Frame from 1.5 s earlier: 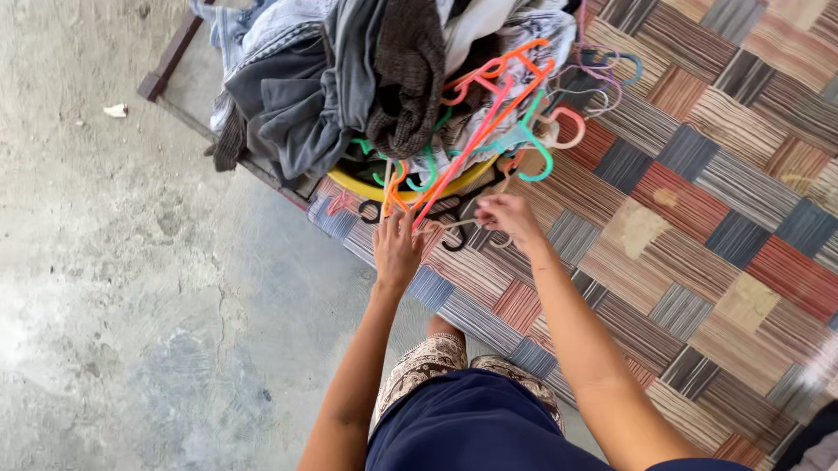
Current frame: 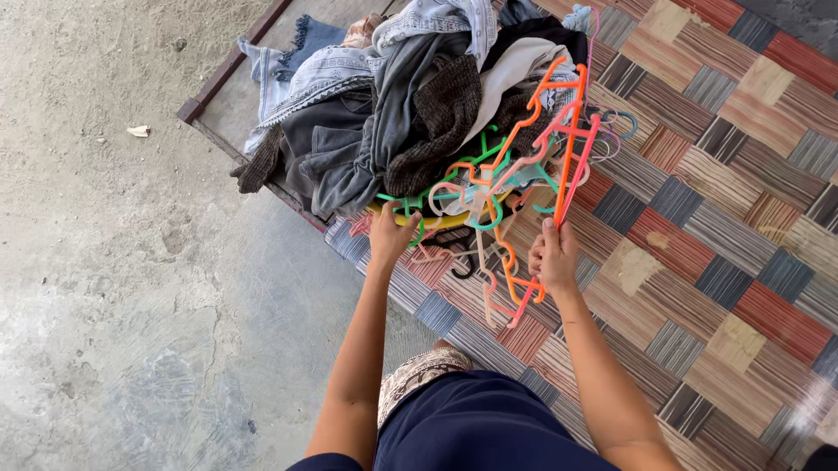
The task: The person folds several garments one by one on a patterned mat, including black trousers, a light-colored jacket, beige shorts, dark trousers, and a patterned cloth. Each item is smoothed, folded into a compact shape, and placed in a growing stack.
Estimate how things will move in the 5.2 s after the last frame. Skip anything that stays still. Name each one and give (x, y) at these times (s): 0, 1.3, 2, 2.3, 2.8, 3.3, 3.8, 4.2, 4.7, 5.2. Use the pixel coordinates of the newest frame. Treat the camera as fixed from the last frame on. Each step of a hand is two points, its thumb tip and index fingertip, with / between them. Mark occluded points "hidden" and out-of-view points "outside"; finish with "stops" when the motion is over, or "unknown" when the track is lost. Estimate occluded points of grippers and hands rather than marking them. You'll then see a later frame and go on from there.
bunch of orange, pink and beige hangers: (530, 196) (495, 185) (515, 174) (557, 209) (617, 254) (626, 239) (680, 256) (516, 259) (471, 230) (456, 243)
left hand: (420, 216)/(399, 199) (413, 220)/(416, 210) (434, 220)/(423, 197) (512, 219)/(524, 196) (609, 254)/(609, 215) (616, 253)/(608, 215) (606, 300)/(631, 267) (492, 302)/(524, 283) (440, 257)/(445, 242) (433, 180)/(437, 155)
right hand: (549, 218)/(550, 237) (516, 227)/(513, 248) (554, 198)/(536, 217) (582, 221)/(553, 228) (573, 262)/(578, 258) (631, 255)/(612, 254) (656, 266)/(639, 264) (590, 279)/(568, 268) (480, 260)/(481, 255) (465, 168)/(474, 174)

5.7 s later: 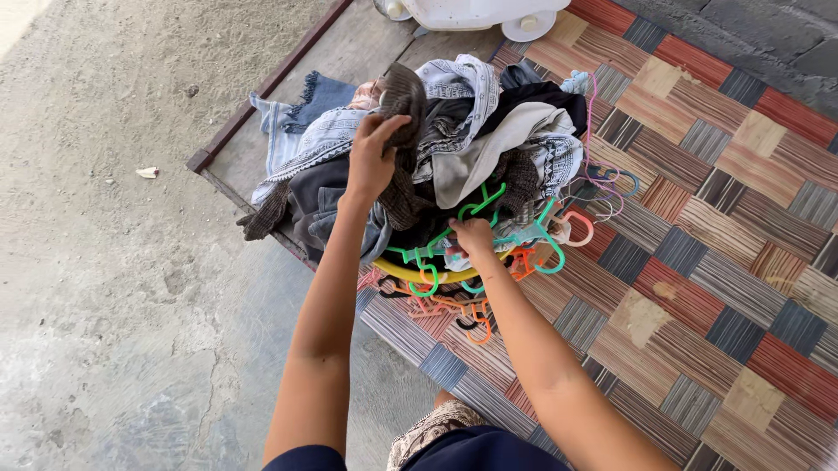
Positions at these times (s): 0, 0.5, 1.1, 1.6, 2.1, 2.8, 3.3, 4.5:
bright green hanger: (445, 235) (518, 264) (600, 336) (604, 366) (688, 324) (639, 311) (510, 281) (444, 257)
dark gray shorts: (318, 196) (473, 227) (535, 322) (515, 348) (475, 333) (453, 348) (442, 347) (653, 442)
dark brown knit garment: (401, 124) (402, 210) (401, 238) stops
left hand: (390, 153)/(403, 120) (378, 242)/(391, 226) (562, 277)/(553, 227) (545, 241)/(551, 229) (477, 265)/(491, 244) (455, 365)/(444, 368) (431, 345)/(412, 321) (587, 369)/(619, 355)
right hand: (451, 218)/(453, 230) (553, 225)/(545, 237) (653, 294)/(623, 299) (606, 334)/(581, 340) (759, 317)/(709, 309) (687, 286)/(665, 290) (521, 269)/(524, 264) (729, 411)/(744, 392)

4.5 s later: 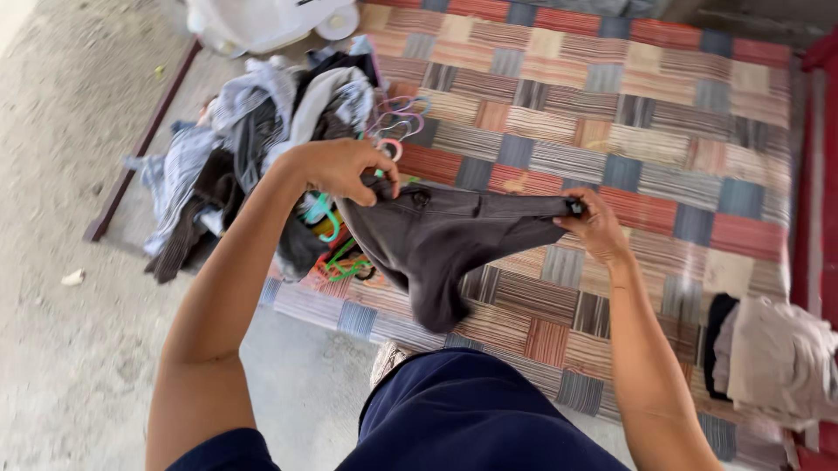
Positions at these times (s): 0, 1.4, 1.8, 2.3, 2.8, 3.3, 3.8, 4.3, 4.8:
dark gray shorts: (439, 242) (504, 165) (506, 165) (507, 198) (491, 213) (500, 213) (482, 216) (486, 201) (573, 193)
left hand: (372, 209)/(396, 193) (434, 212)/(428, 200) (442, 200)/(431, 199) (411, 207)/(402, 206) (411, 223)/(390, 206) (415, 275)/(416, 267) (396, 241)/(389, 233) (399, 220)/(393, 213) (419, 172)/(423, 156)
right hand: (551, 227)/(551, 206) (599, 223)/(599, 225) (593, 247)/(601, 240) (627, 200)/(646, 185) (587, 198)/(601, 190) (646, 195)/(649, 195) (537, 136)/(546, 133) (555, 141)/(560, 133) (752, 214)/(769, 205)

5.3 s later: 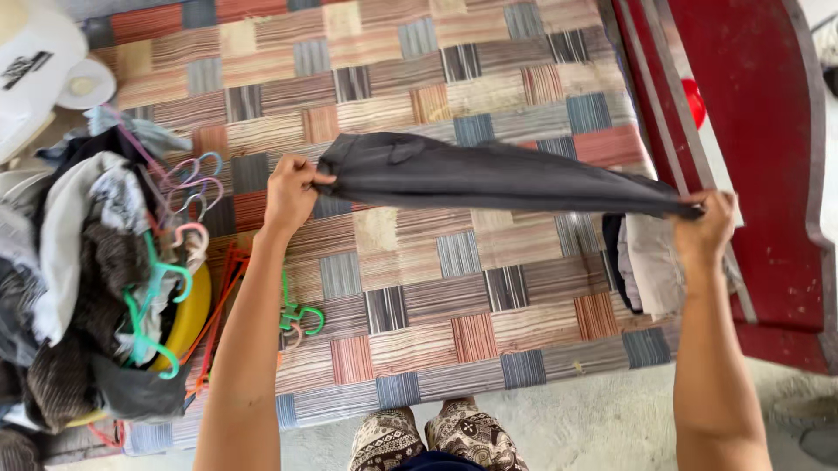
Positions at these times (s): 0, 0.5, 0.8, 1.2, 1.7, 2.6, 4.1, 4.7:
dark gray shorts: (491, 177) (458, 230) (446, 225) (408, 225) (412, 227) (440, 239) (459, 271) (474, 275)
left hand: (312, 187)/(329, 175) (424, 290)/(434, 266) (495, 330)/(490, 287) (465, 298)/(462, 296) (462, 302)/(447, 300) (393, 261)/(392, 260) (484, 309)/(483, 290) (441, 261)/(423, 262)
right hand: (664, 209)/(678, 207) (567, 297)/(585, 301) (542, 268)/(551, 270) (479, 211)/(485, 202) (497, 219)/(496, 207) (463, 192)/(466, 195) (524, 306)/(532, 294) (502, 282)/(508, 286)

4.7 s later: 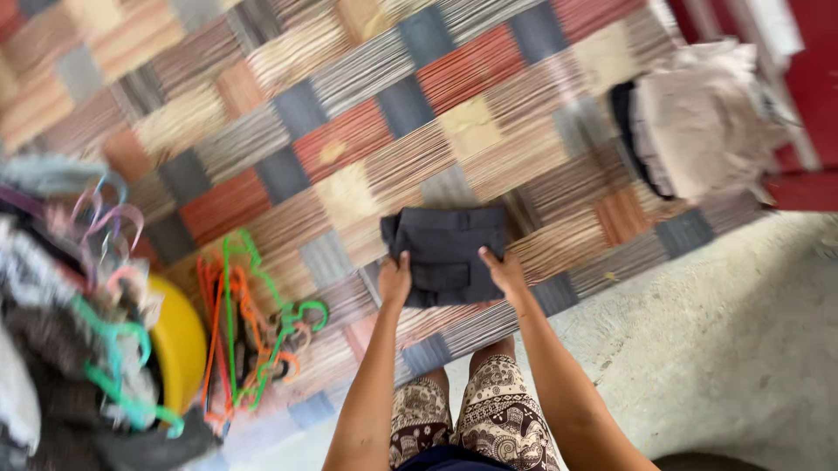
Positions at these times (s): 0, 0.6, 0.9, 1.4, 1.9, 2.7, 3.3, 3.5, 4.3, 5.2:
dark gray shorts: (445, 255) (831, 134) (827, 85) (769, 111) (791, 109) hidden hidden hidden hidden hidden
dark brown knit garment: (52, 373) (52, 373) (52, 373) (52, 373) (52, 373) (52, 373) (52, 373) (52, 373) (52, 373) (232, 339)
mint green hanger: (120, 396) (120, 396) (120, 396) (120, 396) (120, 396) (120, 396) (120, 396) (120, 396) (120, 396) (221, 407)
left hand: (407, 245)/(392, 247) (764, 77)/(733, 73) (756, 128)/(785, 87) (712, 139)/(728, 104) (460, 232)/(443, 201) outside (210, 466)/(182, 467) (170, 403)/(103, 439) (111, 435)/(28, 463) (207, 339)/(201, 332)
right hand: (481, 246)/(490, 244) (778, 192)/(759, 203) (758, 161)/(804, 148) (713, 156)/(746, 139) (536, 204)/(554, 160) (132, 353)/(93, 355) outside outside outside/(1, 281) (256, 397)/(259, 381)

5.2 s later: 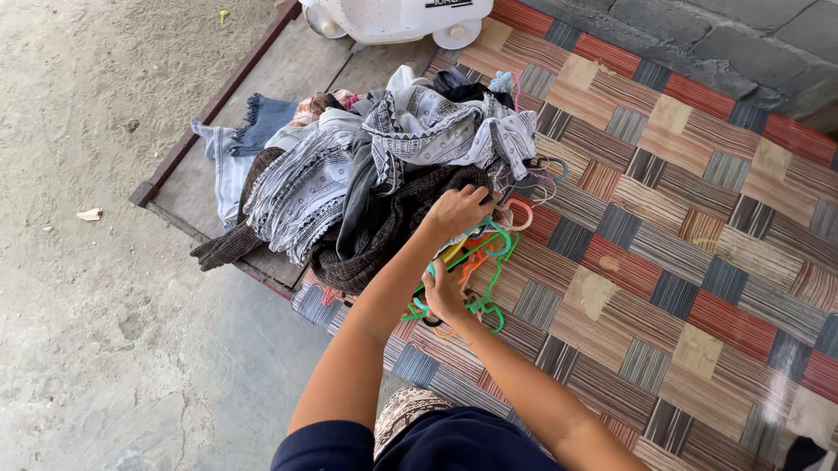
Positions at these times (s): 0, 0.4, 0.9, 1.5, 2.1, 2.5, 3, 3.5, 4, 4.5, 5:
dark brown knit garment: (409, 225) (411, 179) (402, 201) (412, 225) (446, 222) (399, 142) (443, 94) (735, 149) outside (674, 337) (645, 325)
mint green hanger: (461, 253) (466, 231) (564, 118) (494, 163) (484, 149) stops
left hand: (480, 215)/(487, 208) (419, 116)/(418, 112) (405, 207)/(416, 175) (415, 230)/(415, 221) (431, 222)/(423, 225) (360, 230)/(354, 217) (406, 261)/(366, 233) (475, 230)/(434, 171) (780, 442)/outside (736, 309)/(710, 297) (635, 297)/(634, 251)
right hand: (423, 272)/(427, 267) (454, 282)/(454, 285) (565, 174)/(567, 181) (523, 152)/(525, 138) (426, 226)/(424, 195) (431, 61)/(423, 57) (489, 23)/(482, 27) outside outside (779, 329)/(836, 306) (700, 313)/(687, 311)

